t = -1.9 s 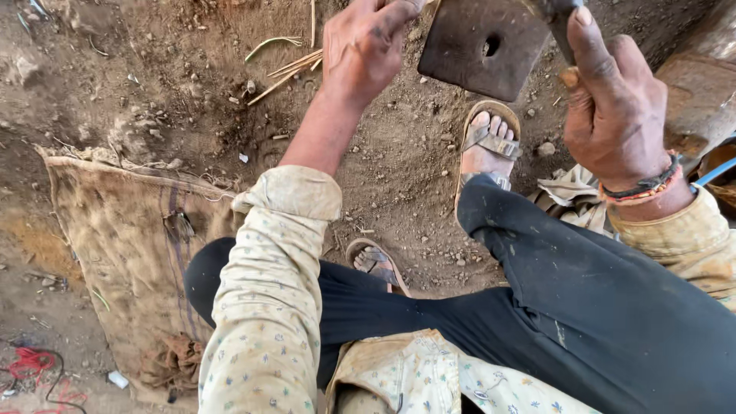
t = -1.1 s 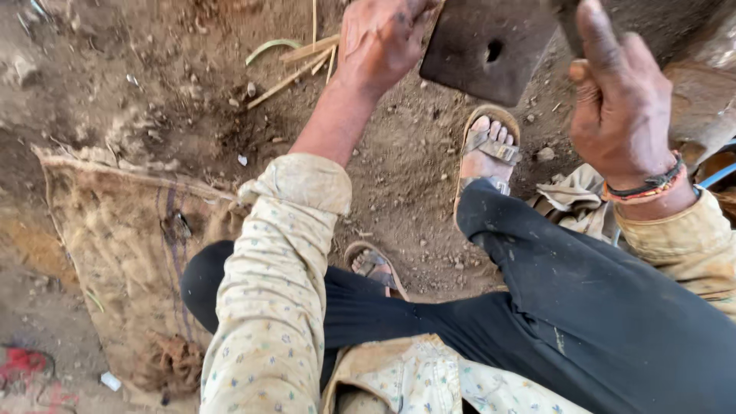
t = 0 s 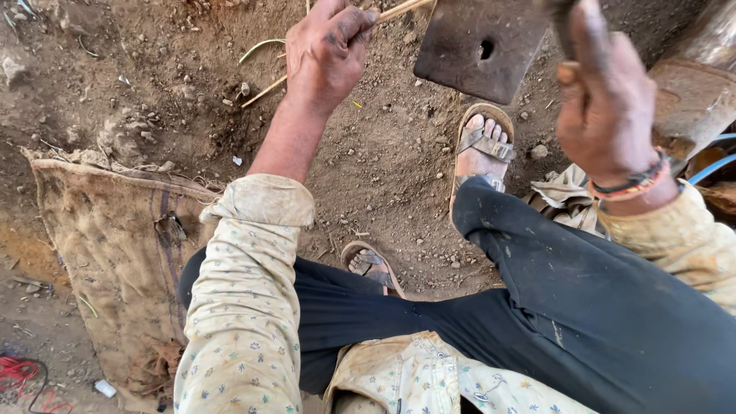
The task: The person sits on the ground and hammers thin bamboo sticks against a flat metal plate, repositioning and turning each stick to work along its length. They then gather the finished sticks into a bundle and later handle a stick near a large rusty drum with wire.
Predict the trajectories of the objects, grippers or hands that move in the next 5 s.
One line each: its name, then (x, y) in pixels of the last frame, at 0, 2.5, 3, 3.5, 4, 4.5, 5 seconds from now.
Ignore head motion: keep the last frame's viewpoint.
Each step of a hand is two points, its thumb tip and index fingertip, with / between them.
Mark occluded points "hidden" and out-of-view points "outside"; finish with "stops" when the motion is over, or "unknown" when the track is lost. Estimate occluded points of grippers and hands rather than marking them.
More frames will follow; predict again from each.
metal-handled hammer: (563, 29) (532, 24) (535, 26) (587, 23) (571, 57) (590, 42) (590, 42)
split bamboo stick: (393, 13) hidden hidden hidden outside (516, 30) (457, 112)
right hand: (576, 64)/(586, 16) (552, 62)/(554, 14) (549, 63)/(550, 11) (585, 54)/outside (525, 48)/outside (510, 68)/(510, 68) (476, 119)/(474, 113)

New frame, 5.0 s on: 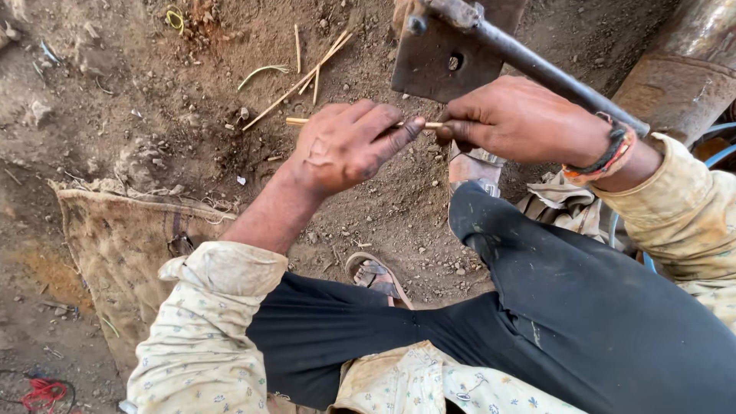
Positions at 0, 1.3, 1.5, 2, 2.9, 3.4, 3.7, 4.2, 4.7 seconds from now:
metal-handled hammer: (529, 63) (536, 77) (494, 58) (508, 57) (512, 66) (511, 49) (507, 55) (508, 51) (516, 51)
split bamboo stick: (428, 124) (402, 21) (402, 20) (403, 21) (376, 38) (368, 44) stops
left hand: (399, 126)/(419, 119) (386, 40)/(392, 26) (387, 36)/(395, 24) (387, 35)/(397, 25) (364, 48)/(369, 36) (356, 56)/(362, 48) (349, 63)/(355, 51) (339, 70)/(343, 60) (334, 77)/(334, 69)
right hand: (446, 129)/(446, 124) (545, 99)/(558, 50) (513, 89)/(512, 39) (518, 86)/(521, 39) (521, 91)/(520, 47) (525, 91)/(522, 47) (525, 94)/(520, 53) (524, 89)/(523, 47) (530, 87)/(529, 43)

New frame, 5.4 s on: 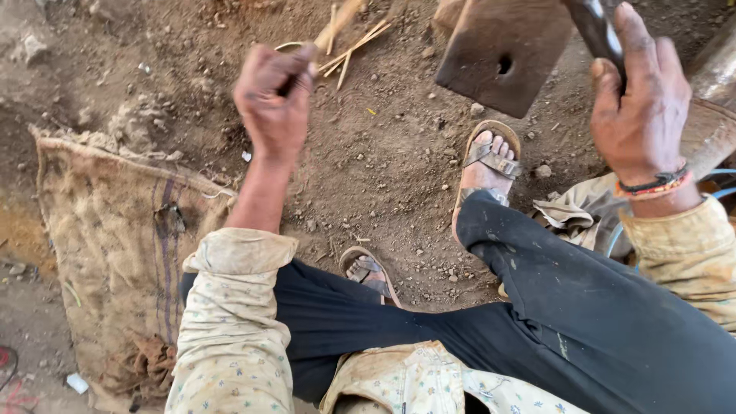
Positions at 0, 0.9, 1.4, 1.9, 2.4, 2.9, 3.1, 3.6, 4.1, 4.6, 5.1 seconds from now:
metal-handled hammer: (601, 40) outside outside outside outside outside outside (613, 21) (517, 50) (242, 283) (178, 288)
split bamboo stick: (333, 25) (55, 222) (19, 290) (13, 266) (46, 219) (78, 184) (64, 221) (62, 347) (124, 381) outside outside
bunch of thin bamboo sticks: (347, 52) (305, 74) (301, 53) (308, 45) (164, 47) (111, 181) (144, 194) (130, 278) (155, 355) outside outside
left hand: (316, 57)/(314, 50) (117, 267)/(94, 273) (109, 316)/(83, 323) (112, 305)/(81, 311) (151, 191)/(157, 177) (188, 152)/(198, 148) (183, 186)/(193, 184) (110, 302)/(113, 290) (167, 338)/(178, 346) outside outside
right hand: (605, 71)/(625, 22) (330, 56)/(320, 47) (313, 26)/(331, 20) (319, 19)/(338, 15) (255, 74)/(247, 74) (224, 190)/(211, 175) (226, 194)/(220, 173) (575, 88)/(623, 54) (514, 100)/(552, 60) outside/(216, 388) outside

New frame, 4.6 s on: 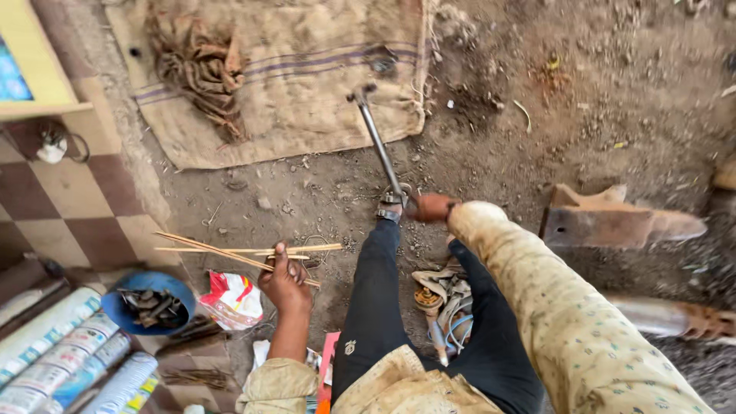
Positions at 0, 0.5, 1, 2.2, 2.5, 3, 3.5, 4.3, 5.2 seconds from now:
metal-handled hammer: (379, 147) (325, 85) (325, 85) (325, 85) (325, 85) (325, 85) (325, 85) (325, 85) hidden
split bamboo stick: (236, 258) (91, 235) outside outside outside outside hidden hidden hidden
bunch of thin bamboo sticks: (259, 251) (130, 225) outside hidden hidden outside hidden hidden hidden
left hand: (282, 247)/(286, 250) (145, 210)/(159, 213) outside outside outside outside unknown
right hand: (402, 218)/(404, 199) (469, 204)/(475, 190) outside outside outside unknown

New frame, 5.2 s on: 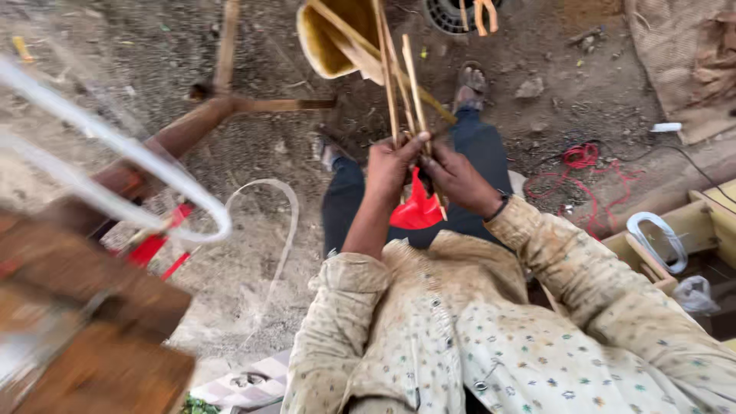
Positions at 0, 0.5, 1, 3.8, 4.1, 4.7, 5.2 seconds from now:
split bamboo stick: (388, 80) outside outside hidden hidden hidden hidden
pair of thin bamboo strips: (414, 92) outside (447, 2) hidden (430, 56) stops
single thin bamboo stick: hidden hidden hidden hidden hidden (397, 161) (401, 265)
left hand: (426, 133)/(425, 142) outside (440, 1)/outside (393, 139)/(391, 128) (389, 135)/(388, 125) (398, 179)/(399, 165) (405, 267)/(399, 262)
right hand: (427, 157)/(423, 158) outside (444, 8)/(456, 9) unknown

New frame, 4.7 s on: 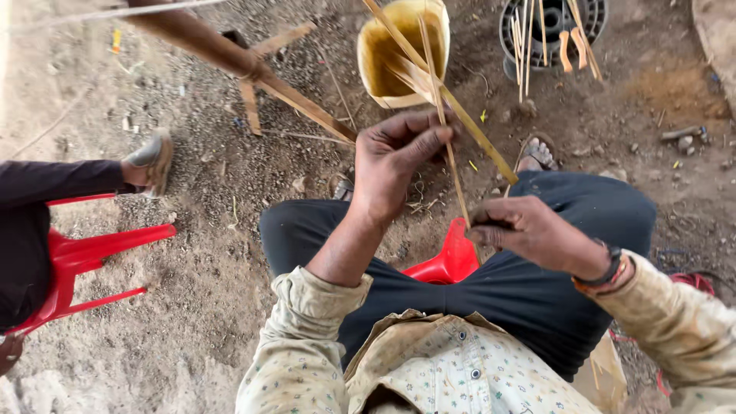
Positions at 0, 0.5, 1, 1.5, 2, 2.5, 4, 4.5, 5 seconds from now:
single thin bamboo stick: (444, 127) (416, 254) (366, 291) hidden hidden hidden outside hidden hidden
left hand: (441, 134)/(447, 116) (422, 260)/(413, 246) (295, 218)/(305, 218) outside outside outside outside outside outside
right hand: (473, 235)/(472, 227) (488, 284)/(480, 266) (419, 319)/(389, 334) unknown

